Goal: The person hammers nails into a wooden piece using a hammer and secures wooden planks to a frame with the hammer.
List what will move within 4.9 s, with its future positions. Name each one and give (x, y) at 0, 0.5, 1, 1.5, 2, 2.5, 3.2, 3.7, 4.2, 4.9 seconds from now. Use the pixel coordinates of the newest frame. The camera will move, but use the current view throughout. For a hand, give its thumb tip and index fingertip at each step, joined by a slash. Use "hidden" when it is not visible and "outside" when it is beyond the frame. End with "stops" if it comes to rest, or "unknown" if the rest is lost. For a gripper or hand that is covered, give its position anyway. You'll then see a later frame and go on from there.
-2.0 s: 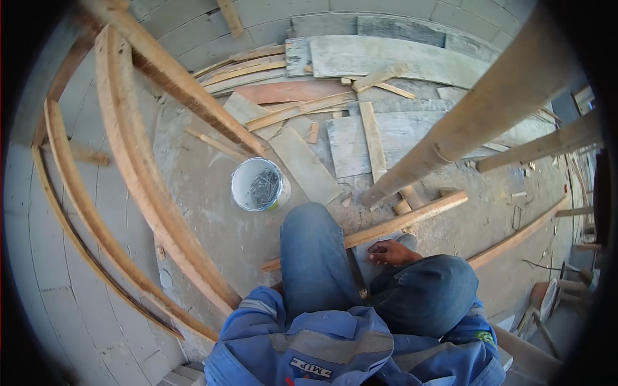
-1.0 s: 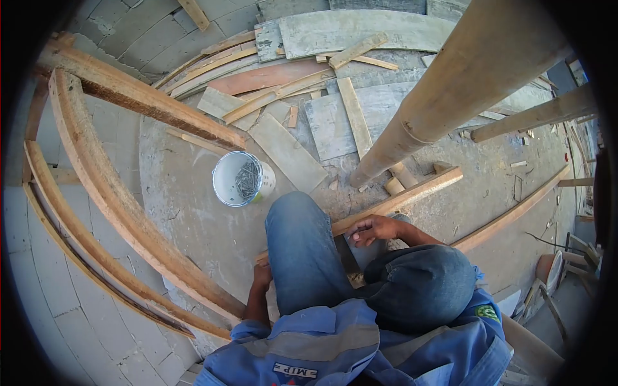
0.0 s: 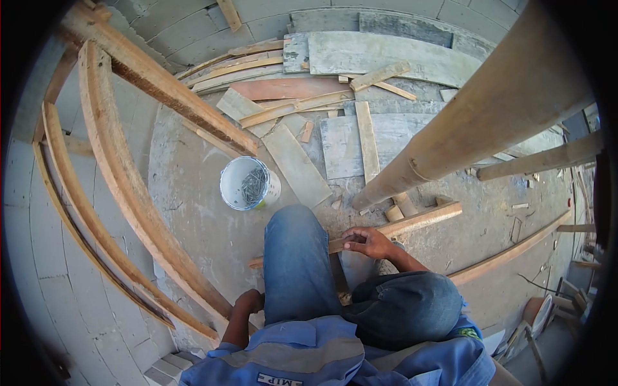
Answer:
claw hammer: hidden hidden (257, 287) (230, 266) (334, 208) (351, 230) (392, 237) (439, 243) (445, 235) (423, 236)
white bucket of nails: (248, 183) (248, 183) (248, 183) (248, 183) (248, 183) (252, 197) (254, 201) stops
left hand: (261, 307)/(259, 306) (262, 306)/(263, 304) (248, 295)/(250, 294) (221, 284)/(216, 291) (315, 274)/(314, 270) (260, 220)/(262, 217) (260, 200)/(258, 201) (253, 191)/(256, 192) (256, 203)/(255, 202) (267, 204)/(263, 209)
right hand: (347, 246)/(344, 238) (352, 242)/(350, 232) (343, 240)/(343, 230) (339, 246)/(336, 241) (321, 227)/(317, 225) (353, 242)/(358, 233) (390, 249)/(392, 244) (432, 255)/(434, 249) (434, 245)/(437, 240) (414, 245)/(420, 238)

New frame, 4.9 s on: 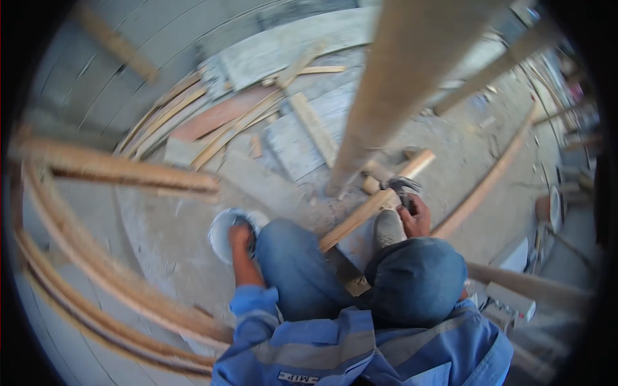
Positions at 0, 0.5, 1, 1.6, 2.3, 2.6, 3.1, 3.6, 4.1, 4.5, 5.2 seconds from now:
claw hammer: (406, 195) (458, 177) (463, 178) (456, 164) (466, 159) (483, 157) (487, 171) (473, 181) (465, 155) (460, 147) (460, 147)
long wooden beam: (346, 227) (346, 227) (375, 195) (384, 190) (394, 183) (392, 184) (392, 183) (384, 184) (367, 193) stops
left hand: (250, 230)/(248, 237) (357, 225)/(354, 221) (426, 153)/(426, 151) (428, 156)/(430, 150) (431, 151)/(434, 144) (432, 149)/(435, 144) (433, 151)/(434, 147) (432, 156)/(429, 138) (428, 166)/(425, 160) (429, 166)/(427, 159) (435, 165)/(428, 159)
right hand: (401, 207)/(403, 198) (452, 185)/(454, 180) (456, 188)/(463, 177) (453, 184)/(465, 165) (464, 175)/(471, 163) (480, 180)/(489, 162) (476, 185)/(494, 169) (466, 196)/(464, 192) (467, 173)/(458, 179) (466, 158)/(457, 165) (465, 159)/(460, 169)

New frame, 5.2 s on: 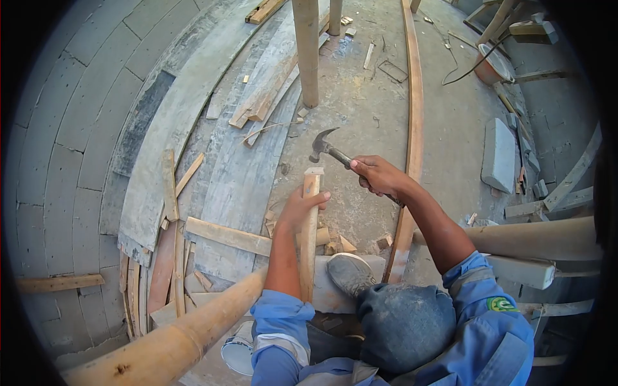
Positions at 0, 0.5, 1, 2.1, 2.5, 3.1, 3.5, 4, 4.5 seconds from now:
claw hammer: (336, 154) (331, 158) (336, 162) (333, 186) (334, 187) (363, 176) (339, 184) (342, 188) (345, 196)
left hand: (327, 198)/(321, 190) (325, 199)/(319, 184) (328, 201)/(316, 183) (333, 207)/(303, 170) (328, 206)/(300, 172) stops
right hand: (352, 162)/(357, 177) (350, 163)/(358, 179) (354, 181)/(358, 190) (361, 222)/(355, 192) (365, 228)/(362, 194) (385, 233)/(381, 196) (369, 217)/(368, 192) (368, 221)/(366, 201) (370, 226)/(373, 214)

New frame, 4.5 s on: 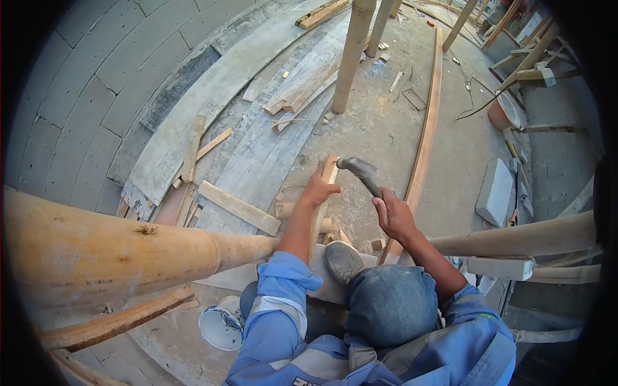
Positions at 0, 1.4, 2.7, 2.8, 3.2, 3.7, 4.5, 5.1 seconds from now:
claw hammer: (363, 175) (369, 166) (341, 152) (339, 149) (339, 152) (337, 155) (375, 167) (340, 183)
long wooden beam: (317, 227) (349, 182) (312, 223) (310, 224) (312, 222) (311, 223) (308, 233) (310, 232)
left hand: (342, 190)/(320, 161) (350, 164)/(341, 159) (326, 177)/(319, 162) (324, 177)/(311, 159) (327, 177)/(309, 156) (326, 177)/(309, 160) (329, 197)/(314, 183) (324, 199)/(313, 195)
right hand: (379, 202)/(382, 195) (384, 190)/(385, 185) (329, 154)/(329, 167) (326, 153)/(327, 166) (326, 156)/(325, 171) (325, 159)/(323, 175) (376, 199)/(376, 190) (361, 211)/(364, 203)

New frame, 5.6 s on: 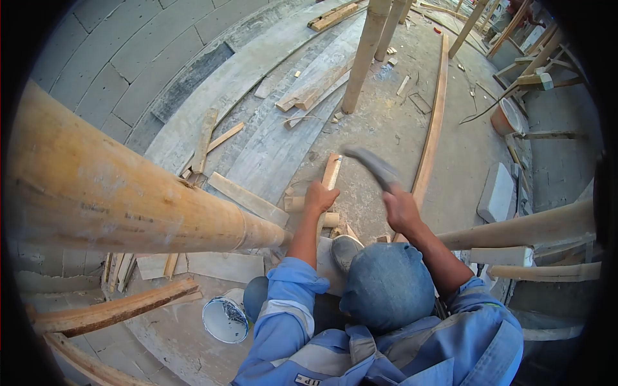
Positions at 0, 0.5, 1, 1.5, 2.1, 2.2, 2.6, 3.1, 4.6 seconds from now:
claw hammer: (375, 168) (453, 227) (483, 244) (487, 246) (365, 174) (375, 164) (366, 176) stops
right hand: (381, 196)/(387, 191) (400, 210)/(405, 199) (442, 237)/(433, 209) (447, 234)/(435, 213) (376, 205)/(386, 203) (382, 196)/(390, 194) (376, 207)/(387, 208) (380, 204)/(389, 204) (372, 197)/(379, 197)

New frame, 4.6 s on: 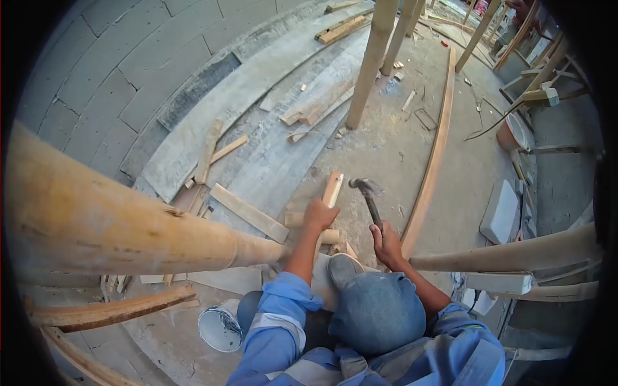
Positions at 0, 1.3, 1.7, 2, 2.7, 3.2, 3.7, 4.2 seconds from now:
claw hammer: (369, 198) (355, 171) (353, 169) (354, 169) (355, 168) (353, 169) (353, 168) (371, 166)
left hand: (336, 208)/(320, 199) (343, 200)/(339, 184) (342, 197)/(328, 174) (342, 198)/(330, 180) (344, 194)/(342, 189) (344, 194)/(338, 182) (341, 208)/(329, 180) (342, 205)/(333, 176)
right hand: (371, 217)/(378, 217) (340, 175)/(337, 184) (337, 173)/(332, 179) (338, 174)/(334, 180) (340, 173)/(337, 180) (338, 174)/(336, 182) (340, 171)/(338, 181) (373, 183)/(371, 198)

